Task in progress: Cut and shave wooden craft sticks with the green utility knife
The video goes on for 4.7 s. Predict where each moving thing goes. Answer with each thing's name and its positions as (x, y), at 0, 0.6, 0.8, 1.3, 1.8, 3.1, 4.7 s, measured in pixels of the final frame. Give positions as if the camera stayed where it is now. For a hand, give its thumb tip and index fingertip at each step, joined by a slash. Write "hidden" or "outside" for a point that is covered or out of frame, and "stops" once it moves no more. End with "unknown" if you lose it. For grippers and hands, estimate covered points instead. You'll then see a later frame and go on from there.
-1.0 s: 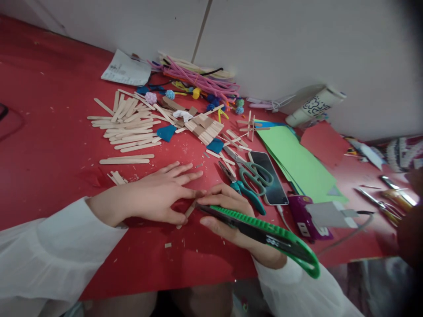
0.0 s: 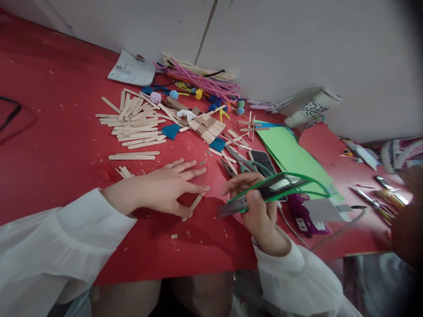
green utility knife: (272, 188) (267, 188) (268, 179) (261, 187) hidden (258, 210) (253, 236)
right hand: (250, 190)/(235, 184) (251, 184)/(243, 188) (255, 171)/(251, 188) (246, 175)/(238, 197) unknown

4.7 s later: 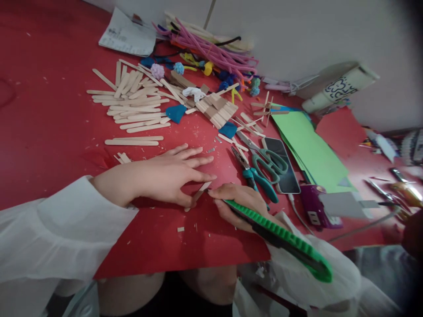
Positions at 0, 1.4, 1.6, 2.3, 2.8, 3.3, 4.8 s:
green utility knife: (270, 232) hidden (273, 223) (276, 221) (275, 221) (275, 225) (278, 220)

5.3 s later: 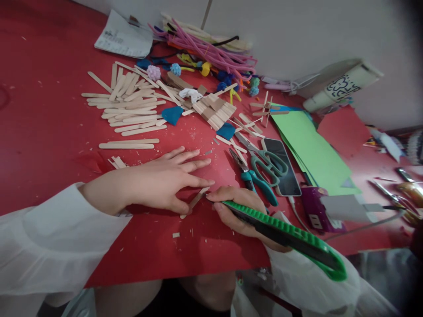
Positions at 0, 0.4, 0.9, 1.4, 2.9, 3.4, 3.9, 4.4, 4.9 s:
green utility knife: (275, 231) (275, 236) (275, 240) (303, 204) (287, 233) (282, 228) (281, 223) (277, 223) (277, 220)
left hand: (185, 209)/(208, 188) (184, 208)/(208, 188) (182, 208)/(208, 188) (184, 208)/(211, 185) (208, 214)/(203, 176) (205, 216)/(204, 176) (194, 214)/(208, 180) (193, 214)/(208, 180) unknown
right hand: (218, 204)/(210, 203) (216, 205)/(209, 204) (214, 205)/(208, 214) (239, 182)/(232, 182) (221, 201)/(219, 195) (221, 199)/(214, 197) (218, 201)/(213, 199) (216, 203)/(210, 198) (215, 202)/(209, 197)

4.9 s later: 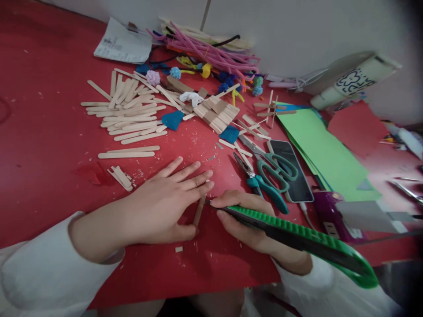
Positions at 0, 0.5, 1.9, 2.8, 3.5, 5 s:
green utility knife: (291, 238) (287, 237) (286, 238) (286, 230) (286, 234) (304, 231)
right hand: (220, 213)/(213, 209) (221, 213)/(213, 209) (219, 213)/(211, 209) (220, 212)/(213, 208) (219, 216)/(211, 210) (387, 252)/(318, 234)

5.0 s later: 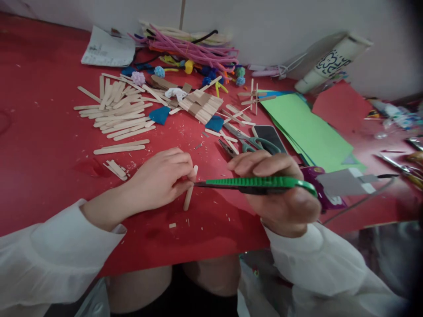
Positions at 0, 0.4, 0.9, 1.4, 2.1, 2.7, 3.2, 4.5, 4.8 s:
green utility knife: (258, 185) (256, 184) (256, 184) (256, 187) (260, 193) (232, 197) (227, 202) (264, 178) (276, 179)
wooden craft stick: (190, 189) (192, 192) (192, 193) (192, 193) (192, 194) (185, 190) (185, 188) (186, 181) (186, 184)
left hand: (193, 179)/(188, 185) (204, 181)/(203, 180) (208, 183)/(199, 190) (209, 183)/(200, 192) (211, 184)/(201, 191) (189, 199)/(200, 170) (184, 204)/(203, 167) (189, 199)/(197, 155) (188, 200)/(196, 163)
right hand: (305, 185)/(269, 187) (285, 164)/(274, 195) (282, 167)/(280, 201) (294, 172)/(276, 203) (305, 216)/(272, 184) (227, 202)/(223, 192) (237, 207)/(207, 190) (268, 193)/(269, 147) (285, 170)/(259, 153)

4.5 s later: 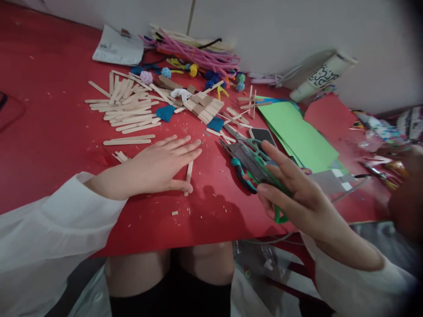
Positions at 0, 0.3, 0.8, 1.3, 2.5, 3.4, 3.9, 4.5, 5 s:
green utility knife: (259, 172) (269, 172) (318, 164) (264, 175) (256, 196) (256, 196) (255, 197) (251, 208) (253, 207)
wooden craft stick: (189, 174) (189, 177) (193, 177) (195, 177) hidden (195, 179) stops
right hand: (262, 185)/(265, 145) (277, 164)/(256, 150) (310, 140)/(269, 111) (217, 172)/(217, 168) (214, 176)/(208, 173) (213, 177)/(208, 174) (213, 177)/(207, 174) (210, 181)/(205, 180) (213, 181)/(209, 177)

